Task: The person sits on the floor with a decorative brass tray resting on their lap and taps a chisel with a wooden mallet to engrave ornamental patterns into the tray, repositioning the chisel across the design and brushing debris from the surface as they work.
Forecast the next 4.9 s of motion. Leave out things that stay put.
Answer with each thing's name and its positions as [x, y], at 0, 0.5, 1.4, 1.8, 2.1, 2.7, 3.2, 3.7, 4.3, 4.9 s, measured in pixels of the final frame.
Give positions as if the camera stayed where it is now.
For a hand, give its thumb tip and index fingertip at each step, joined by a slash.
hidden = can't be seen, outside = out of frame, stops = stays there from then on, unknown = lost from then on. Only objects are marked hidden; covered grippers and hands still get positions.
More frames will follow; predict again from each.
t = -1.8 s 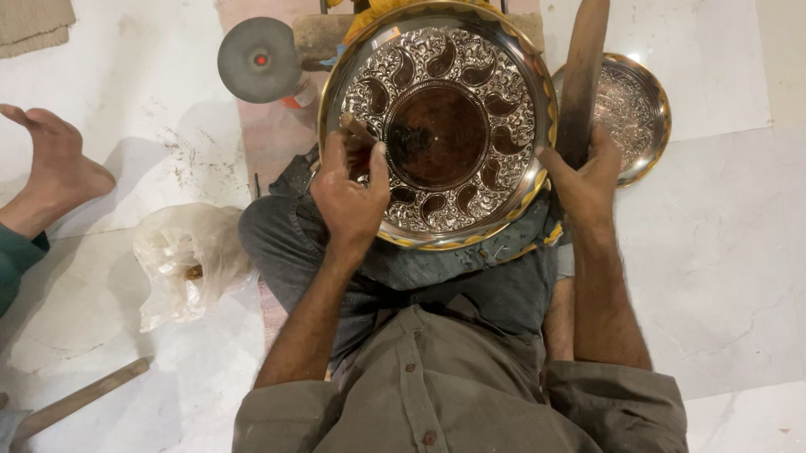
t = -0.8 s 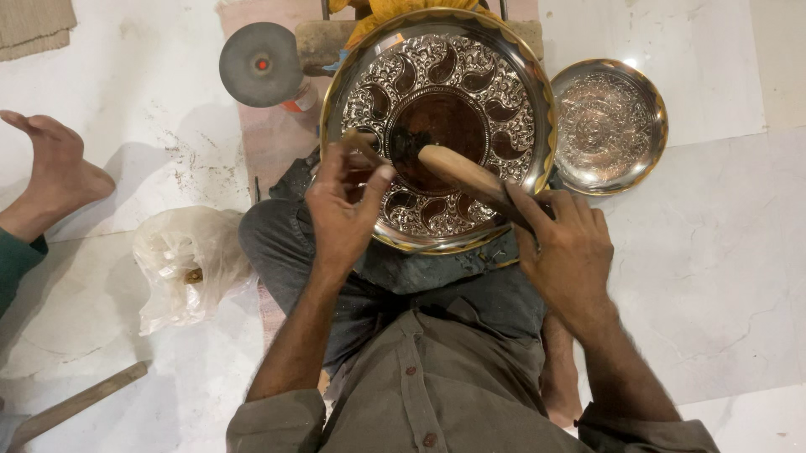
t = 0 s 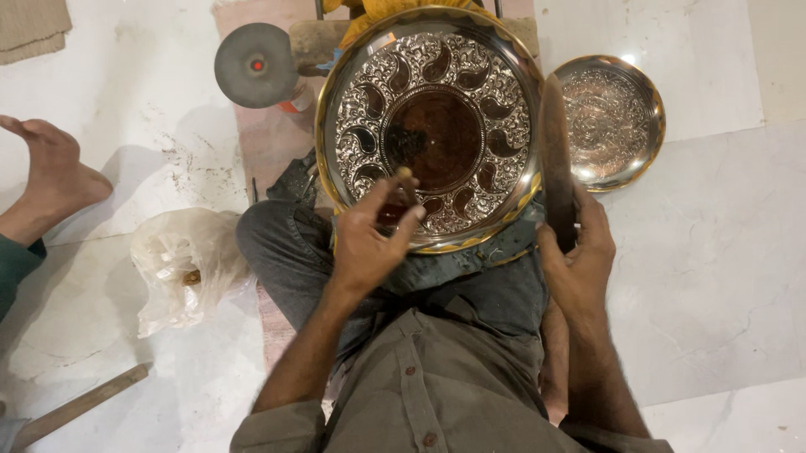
wooden mallet stick: [557, 166] [491, 179] [506, 167] [503, 162] [498, 150] [542, 186] [553, 223] [524, 234] [566, 229] [538, 218]
small metal chisel: [403, 189] [426, 158] [452, 164] [454, 165] [453, 168] [472, 173] [476, 184] stops
left hand: [422, 212]/[411, 173] [431, 185]/[428, 147] [446, 188]/[455, 148] [447, 189]/[459, 149] [446, 189]/[458, 155] [446, 191]/[478, 160] [443, 190]/[484, 177] [443, 191]/[491, 179] [441, 191]/[487, 181] [439, 194]/[482, 180]
right hand: [544, 224]/[572, 177] [537, 227]/[529, 182] [541, 214]/[536, 171] [542, 210]/[533, 166] [547, 217]/[540, 160] [546, 246]/[571, 196] [534, 273]/[571, 231] [528, 282]/[546, 239] [540, 275]/[580, 237] [544, 269]/[564, 227]

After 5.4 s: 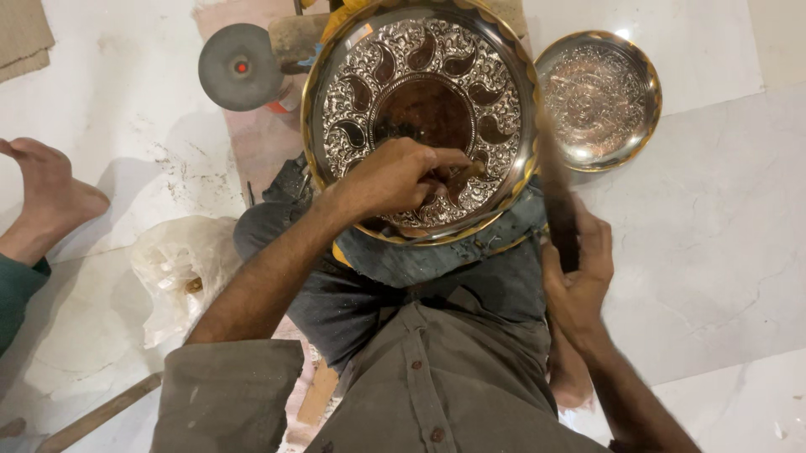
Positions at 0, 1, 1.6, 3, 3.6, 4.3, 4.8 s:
wooden mallet stick: [557, 189] [559, 159] [497, 154] [487, 147] [508, 108] [489, 118] [464, 139]
small metal chisel: [465, 171] [455, 168] [446, 168] [440, 166] [432, 162] [419, 170] [421, 168]
left hand: [432, 186]/[472, 162] [433, 187]/[458, 158] [423, 190]/[444, 154] [429, 190]/[440, 157] [419, 189]/[428, 151] [413, 195]/[418, 156] [415, 193]/[417, 158]
right hand: [553, 243]/[576, 194] [556, 219]/[581, 163] [555, 205]/[537, 158] [554, 196]/[524, 145] [540, 178]/[542, 111] [542, 175]/[529, 117] [548, 169]/[503, 131]

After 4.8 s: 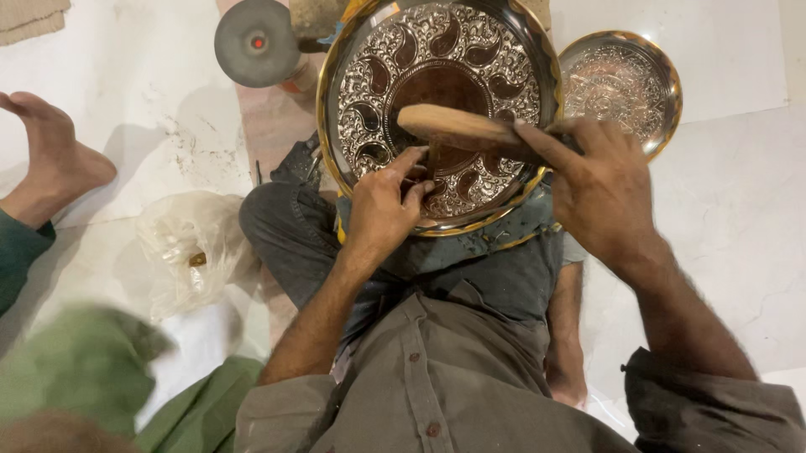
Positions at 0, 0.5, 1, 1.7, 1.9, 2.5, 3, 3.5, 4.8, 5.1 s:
wooden mallet stick: [479, 132] [505, 145] [520, 149] [501, 122] [492, 124] [528, 160] [560, 188] [551, 154] [547, 125] [503, 133]
small metal chisel: [432, 159] [419, 132] [465, 152] [455, 146] [441, 148] [468, 160] [481, 166] [464, 157] [465, 151] [449, 146]
left hand: [424, 184]/[429, 148] [429, 160]/[426, 121] [455, 175]/[473, 135] [450, 169]/[455, 129] [446, 169]/[444, 135] [450, 172]/[481, 142] [452, 181]/[492, 154] [450, 180]/[465, 145] [453, 172]/[471, 135] [448, 171]/[452, 131]
right hand: [561, 168]/[519, 126] [559, 197]/[544, 146] [564, 200]/[560, 153] [576, 177]/[551, 123] [579, 163]/[541, 119] [577, 217]/[569, 165] [567, 244]/[589, 194] [572, 213]/[584, 166] [568, 195]/[578, 131] [569, 185]/[541, 132]

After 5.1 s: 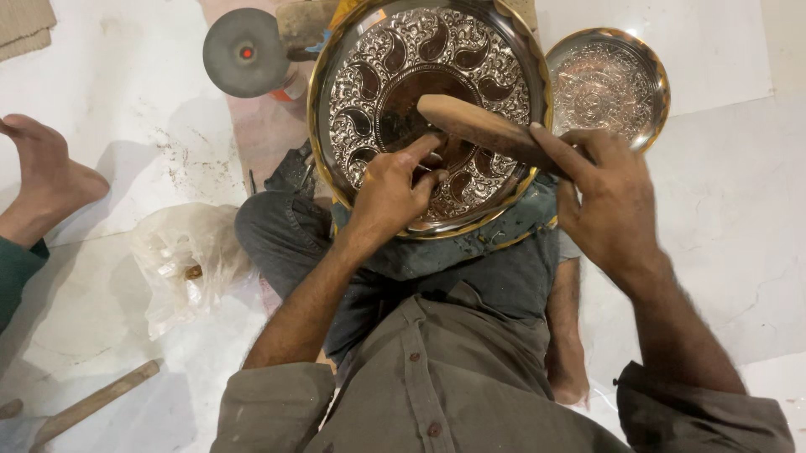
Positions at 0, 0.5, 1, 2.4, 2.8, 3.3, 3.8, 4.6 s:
wooden mallet stick: [495, 133] [473, 135] [496, 150] [482, 133] [497, 150] [539, 180] [560, 148] [521, 149]
small metal chisel: [442, 148] [421, 157] [451, 155] [433, 153] [444, 155] [470, 170] [452, 160] [465, 162]
left hand: [442, 173]/[444, 133] [436, 178]/[426, 142] [441, 176]/[450, 135] [435, 174]/[437, 136] [441, 177]/[448, 139] [433, 182]/[478, 163] [439, 183]/[453, 147] [447, 182]/[473, 149]
right hand: [562, 182]/[532, 130] [560, 165]/[519, 128] [563, 192]/[536, 145] [559, 183]/[525, 129] [566, 210]/[543, 153] [566, 239]/[574, 186] [569, 210]/[591, 153] [571, 211]/[566, 155]

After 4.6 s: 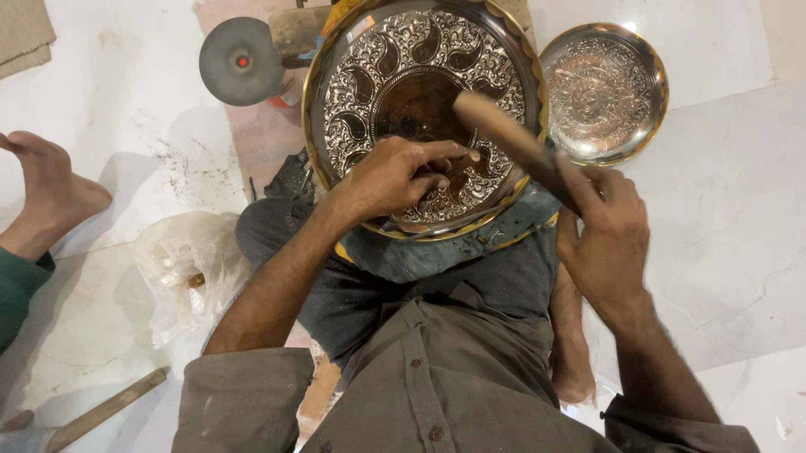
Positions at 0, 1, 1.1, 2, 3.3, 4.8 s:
wooden mallet stick: [519, 147] [494, 109] [474, 133] [492, 156] [482, 134] [500, 153]
small metal chisel: [463, 162] [434, 152] [429, 155] [454, 160] [425, 156] [447, 162]
left hand: [447, 182]/[471, 149] [432, 179]/[432, 139] [431, 180]/[429, 142] [439, 182]/[457, 141] [430, 180]/[426, 140] [435, 185]/[444, 143]
right hand: [571, 208]/[565, 152] [552, 171]/[539, 107] [561, 173]/[522, 123] [555, 206]/[533, 154] [563, 190]/[530, 141] [566, 208]/[541, 154]

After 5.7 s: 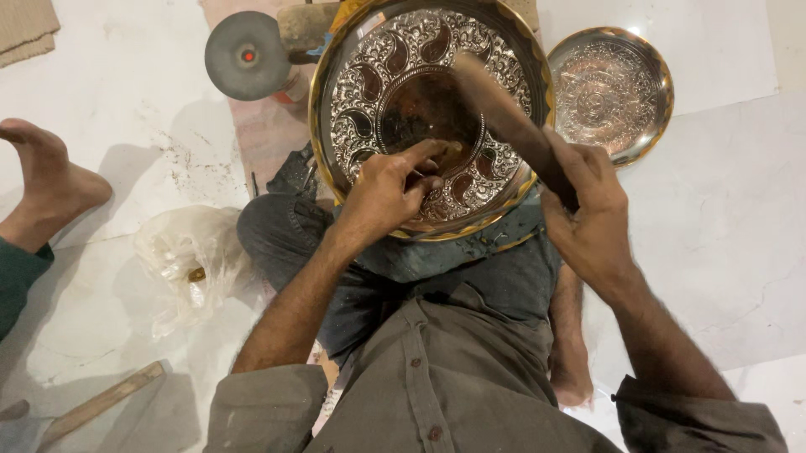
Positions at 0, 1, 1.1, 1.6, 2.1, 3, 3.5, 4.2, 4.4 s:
wooden mallet stick: [515, 126] [470, 140] [475, 133] [495, 149] [485, 123] [514, 144] [495, 147] [491, 155] [491, 143]
small metal chisel: [448, 157] [413, 159] [418, 158] [444, 159] [440, 157] [447, 162] [438, 161] stops
left hand: [434, 180]/[449, 142] [427, 180]/[413, 148] [426, 179]/[419, 147] [431, 182]/[443, 142] [430, 182]/[438, 143] [436, 188]/[448, 150] [429, 184]/[434, 143] stops
right hand: [550, 187]/[551, 125] [561, 175]/[518, 132] [562, 179]/[527, 127] [561, 203]/[538, 148] [550, 187]/[530, 125] [568, 203]/[552, 150] [570, 194]/[539, 142] [565, 190]/[532, 142] [568, 184]/[540, 136]

